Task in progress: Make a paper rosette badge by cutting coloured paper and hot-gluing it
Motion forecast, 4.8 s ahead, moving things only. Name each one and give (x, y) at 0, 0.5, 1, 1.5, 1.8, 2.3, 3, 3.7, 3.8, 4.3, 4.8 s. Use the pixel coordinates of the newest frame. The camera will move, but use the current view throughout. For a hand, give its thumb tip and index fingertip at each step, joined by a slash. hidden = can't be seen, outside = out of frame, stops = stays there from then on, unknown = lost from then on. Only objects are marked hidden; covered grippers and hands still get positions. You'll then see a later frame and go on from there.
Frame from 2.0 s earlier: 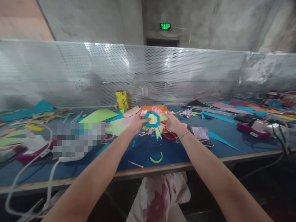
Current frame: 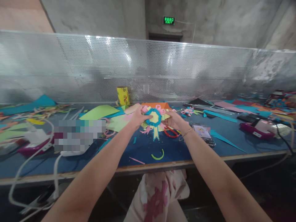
multicoloured paper rosette: (154, 117) (154, 115) (153, 112) (154, 113) (156, 112) (160, 112) stops
left hand: (153, 118)/(149, 108) (153, 115)/(147, 106) (152, 112)/(144, 106) (153, 113)/(145, 107) (154, 112)/(146, 106) (157, 116)/(150, 109) (157, 114)/(150, 109) (158, 116)/(151, 108) (158, 116)/(152, 109) (159, 117)/(153, 109) (159, 119)/(155, 110)
right hand: (164, 112)/(162, 113) (172, 104)/(164, 109) (169, 108)/(164, 109) (158, 115)/(161, 110) (160, 112)/(161, 108) (163, 110)/(164, 108) (162, 111)/(162, 108) stops

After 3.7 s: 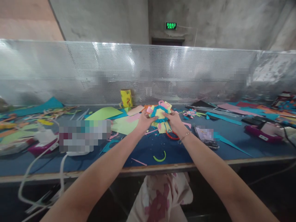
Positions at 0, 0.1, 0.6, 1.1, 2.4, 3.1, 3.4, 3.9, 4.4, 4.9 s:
left hand: (160, 118)/(154, 111) (160, 118)/(154, 111) (161, 119)/(155, 112) (161, 121)/(157, 113) (158, 116)/(156, 114) (160, 117)/(158, 116) (160, 118)/(158, 118) (160, 118)/(157, 118) (159, 121)/(157, 117) (155, 119)/(152, 115)

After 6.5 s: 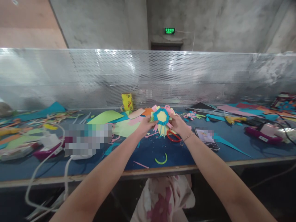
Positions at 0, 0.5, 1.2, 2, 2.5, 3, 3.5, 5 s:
multicoloured paper rosette: (162, 117) (162, 117) (159, 116) (158, 120) (159, 123) stops
left hand: (160, 122)/(158, 118) (160, 123)/(158, 118) (155, 116)/(153, 115) (155, 117)/(156, 116) (158, 120)/(158, 119) (159, 121)/(158, 122) (157, 120)/(158, 122) (159, 121)/(156, 118)
right hand: (168, 114)/(167, 113) (165, 117)/(165, 113) (165, 116)/(166, 114) (160, 123)/(160, 123) (159, 124)/(158, 124) (157, 123)/(159, 126) (159, 123)/(160, 125) (170, 113)/(165, 115)

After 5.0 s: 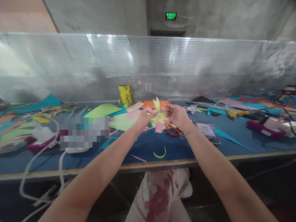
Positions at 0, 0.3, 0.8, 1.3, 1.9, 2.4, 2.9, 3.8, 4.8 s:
multicoloured paper rosette: (158, 117) (158, 118) (160, 120) (160, 120) (157, 116) (157, 117) (156, 111) (159, 109) (156, 114)
left hand: (157, 114)/(155, 111) (159, 116)/(155, 111) (161, 118)/(159, 113) (161, 119)/(158, 112) (157, 114)/(152, 108) (157, 113)/(152, 108) (151, 110)/(151, 107) unknown
right hand: (170, 106)/(164, 108) (163, 110)/(163, 107) (159, 113)/(162, 116) (162, 110)/(165, 115) (163, 114)/(164, 111) (162, 115)/(164, 111) (165, 112)/(166, 108) (164, 113)/(165, 108) (161, 115)/(164, 112)

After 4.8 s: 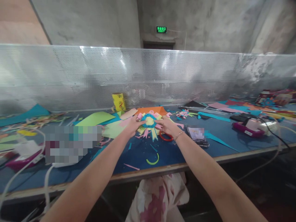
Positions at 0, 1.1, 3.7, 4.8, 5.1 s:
multicoloured paper rosette: (149, 121) (145, 129) (142, 132) stops
red-handled scissors: (166, 136) (166, 136) (161, 126) (164, 117) (172, 106)
lime green paper sheet: (96, 119) (96, 119) hidden (117, 95) (130, 115)
left hand: (149, 121)/(144, 115) (143, 128)/(143, 122) unknown
right hand: (154, 122)/(157, 118) (165, 112)/(166, 115) (163, 128)/(166, 127) (165, 126)/(165, 120) (162, 110)/(166, 110)

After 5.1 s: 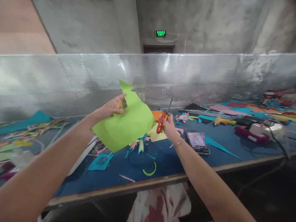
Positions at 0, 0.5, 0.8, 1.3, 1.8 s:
red-handled scissors: (165, 117) (158, 122) (169, 116) (169, 118) (165, 121)
lime green paper sheet: (126, 123) (138, 134) (146, 118) (149, 114) hidden
right hand: (160, 117)/(164, 115) (155, 127)/(157, 121) (162, 118)/(167, 113) (163, 117)/(167, 113) (159, 117)/(161, 119)

